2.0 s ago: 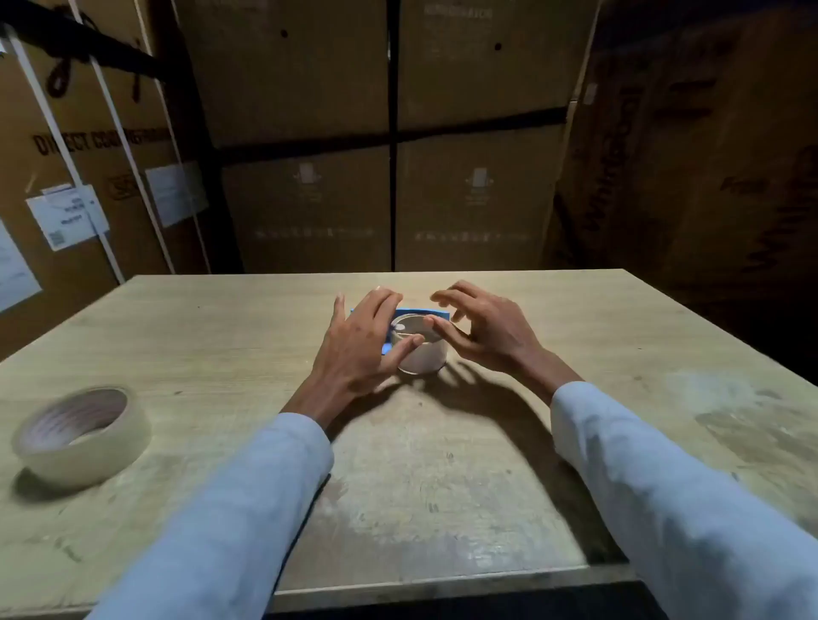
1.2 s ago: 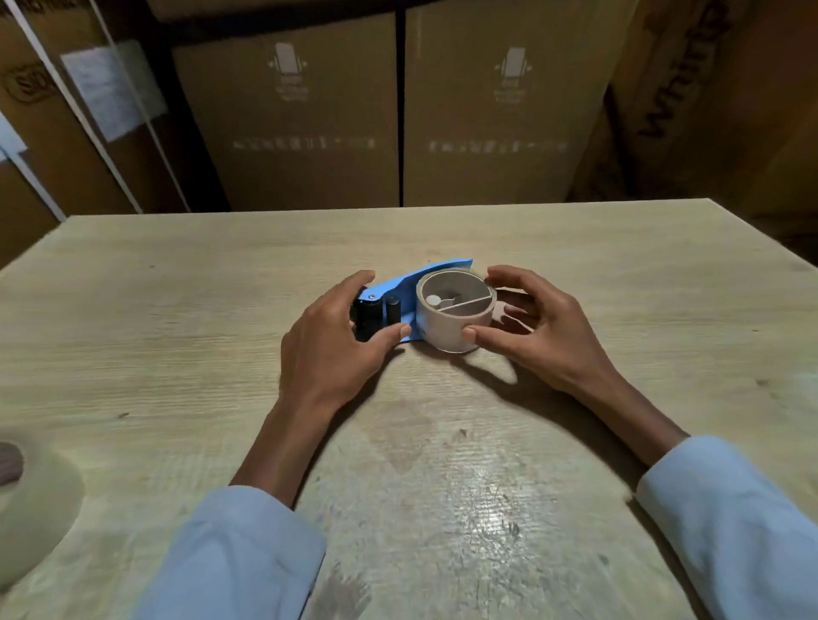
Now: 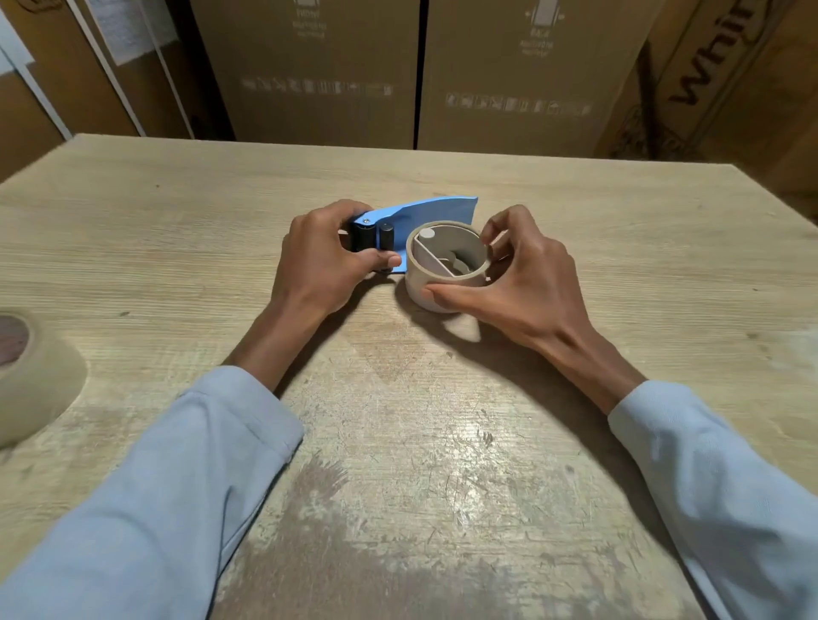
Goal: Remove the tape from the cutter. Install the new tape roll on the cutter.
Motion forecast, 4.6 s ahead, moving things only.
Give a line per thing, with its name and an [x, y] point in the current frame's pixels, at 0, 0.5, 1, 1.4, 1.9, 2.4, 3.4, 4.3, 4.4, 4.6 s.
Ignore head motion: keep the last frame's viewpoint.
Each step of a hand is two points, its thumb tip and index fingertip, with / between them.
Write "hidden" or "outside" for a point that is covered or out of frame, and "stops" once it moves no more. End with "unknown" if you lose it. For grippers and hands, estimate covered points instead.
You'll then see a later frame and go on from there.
nearly empty cardboard tape roll: [446, 265] [451, 241] [479, 177] [354, 168] [117, 243] [102, 250] hidden [107, 252] stops
full clear tape roll: [28, 373] [28, 373] [28, 373] [28, 373] [28, 373] [28, 373] [86, 259] [364, 162] [399, 161] [447, 165]
blue tape cutter: [401, 234] [398, 231] [428, 245] stops
left hand: [397, 253]/[375, 217] [397, 248]/[376, 173] [460, 236]/[431, 141] [348, 198]/[328, 130] [95, 264]/[110, 233] outside/[43, 241] outside [297, 164]/[334, 167] [334, 163]/[374, 164] [370, 157]/[397, 146]
right hand: [429, 288]/[482, 239] [461, 264]/[462, 218] [492, 252]/[505, 147] [379, 207]/[380, 133] [162, 271]/[154, 227] [121, 279]/[172, 207] [28, 282]/[62, 212] [388, 184]/[400, 125] [418, 182]/[421, 125] [467, 195]/[469, 130]

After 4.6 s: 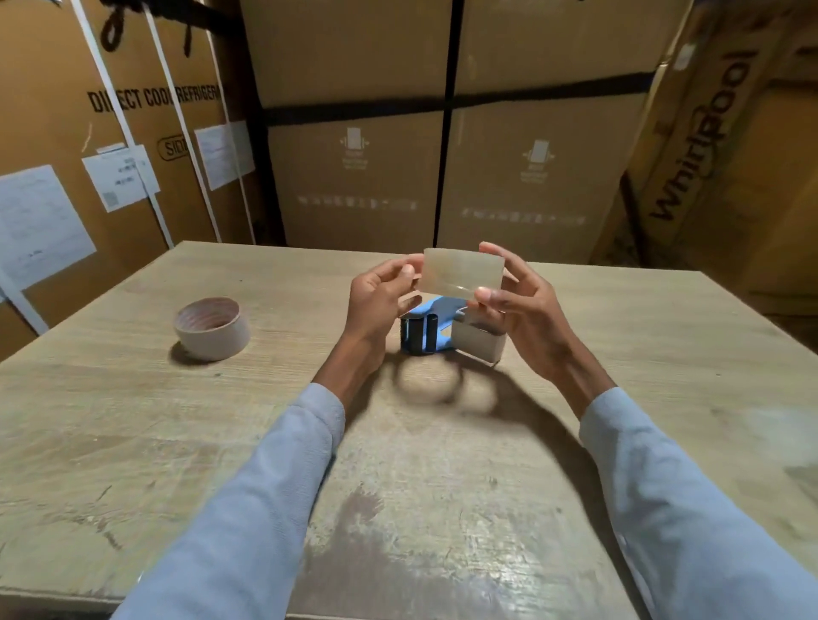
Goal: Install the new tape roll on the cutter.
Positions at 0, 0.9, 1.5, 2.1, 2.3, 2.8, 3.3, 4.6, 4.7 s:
full clear tape roll: [461, 274] [481, 281] [490, 284] [488, 288] [487, 288] [486, 284] [491, 289] [483, 301] [487, 307]
left hand: [408, 269]/[427, 263] [441, 287]/[443, 279] [443, 288]/[453, 288] [453, 284]/[451, 273] [447, 283]/[449, 276] [447, 288]/[428, 247] [451, 299]/[449, 292] [439, 299]/[442, 289] [442, 299]/[445, 289]
right hand: [475, 297]/[476, 254] [487, 317]/[499, 251] [486, 300]/[506, 255] [482, 304]/[505, 258] [483, 303]/[504, 258] [482, 288]/[506, 255] [483, 294]/[514, 258] [460, 308]/[506, 264] [466, 307]/[509, 273]

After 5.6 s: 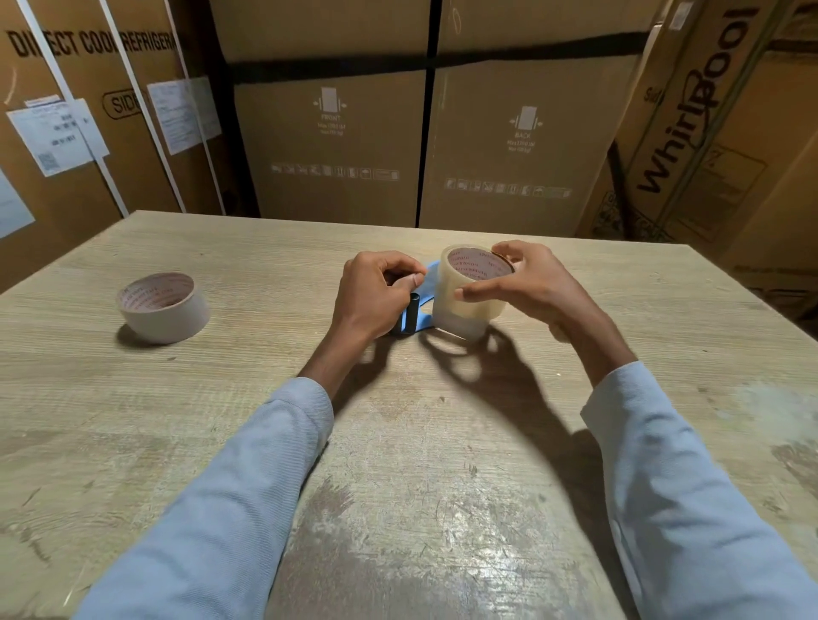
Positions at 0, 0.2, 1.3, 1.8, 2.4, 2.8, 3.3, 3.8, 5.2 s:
full clear tape roll: [473, 281] [467, 281] [464, 296] [458, 300] [458, 302] [457, 303] [453, 307] [449, 306] [449, 312]
blue tape cutter: [426, 303] [426, 303] [426, 303] [426, 303] [422, 297] [424, 297] [426, 297] [412, 295] [403, 294]
left hand: [415, 274]/[422, 269] [415, 275]/[422, 272] [412, 275]/[420, 273] [410, 284]/[426, 285] [405, 282]/[425, 280] [412, 277]/[423, 276] [396, 282]/[417, 275] [398, 272]/[403, 269] [393, 277]/[400, 278]
right hand: [457, 292]/[488, 254] [460, 295]/[478, 250] [445, 303]/[485, 297] [443, 320]/[486, 292] [442, 318]/[485, 298] [441, 318]/[486, 299] [432, 314]/[488, 296] [427, 317]/[440, 275] [418, 316]/[440, 287]

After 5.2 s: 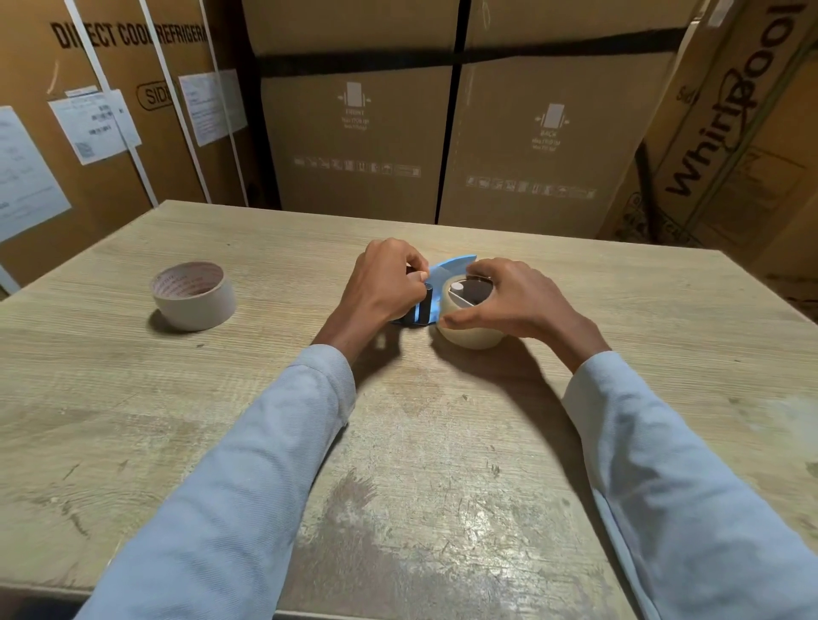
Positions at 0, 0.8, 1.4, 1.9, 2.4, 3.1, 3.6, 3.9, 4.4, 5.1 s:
full clear tape roll: [473, 311] [476, 319] [475, 320] [475, 321] [477, 321] [476, 324] [477, 325] [475, 324] [463, 323] [472, 328]
left hand: [417, 274]/[424, 274] [422, 270]/[426, 271] [409, 282]/[424, 271] [414, 289]/[429, 281] [414, 290]/[414, 287] [402, 314]/[399, 309] [396, 315]/[395, 311] [390, 311]/[387, 311] [369, 305]/[366, 306] [384, 293]/[387, 293]
right hand: [443, 313]/[465, 285] [482, 276]/[459, 265] [485, 272]/[465, 262] [490, 276]/[468, 262] [489, 278]/[467, 262] [489, 276]/[468, 264] [494, 275]/[469, 263] [495, 278]/[468, 267] [495, 277]/[472, 269] [498, 282]/[473, 275]

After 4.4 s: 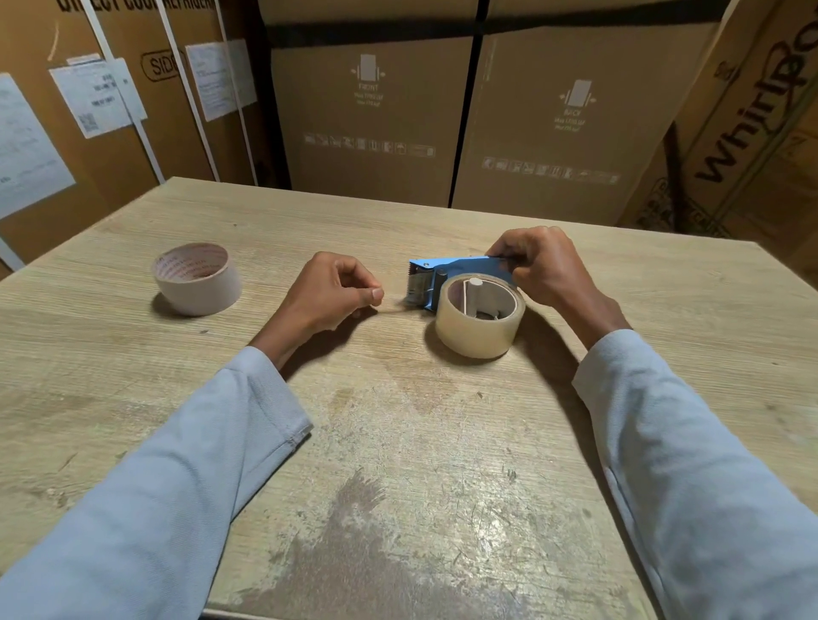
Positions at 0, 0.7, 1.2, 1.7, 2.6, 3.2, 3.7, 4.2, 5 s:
full clear tape roll: [479, 314] [489, 320] [498, 326] [493, 323] [471, 318] [478, 316] [481, 317] [475, 313] [473, 296]
blue tape cutter: [442, 279] [447, 283] [453, 290] [452, 285] [435, 280] [441, 283] [441, 282] [441, 275] [446, 255]
left hand: [380, 293]/[377, 294] [396, 280]/[399, 280] [422, 292]/[419, 284] [422, 292]/[424, 276] [421, 291]/[417, 264] [421, 293]/[418, 266] [420, 293]/[418, 266] [429, 291]/[419, 248] [443, 242]/[438, 241]
right hand: [515, 266]/[490, 256] [518, 272]/[491, 263] [518, 276]/[487, 265] [519, 280]/[486, 263] [458, 342]/[477, 245] [481, 338]/[471, 257] [486, 337]/[473, 280] [470, 333]/[471, 255] [479, 256]/[468, 229]

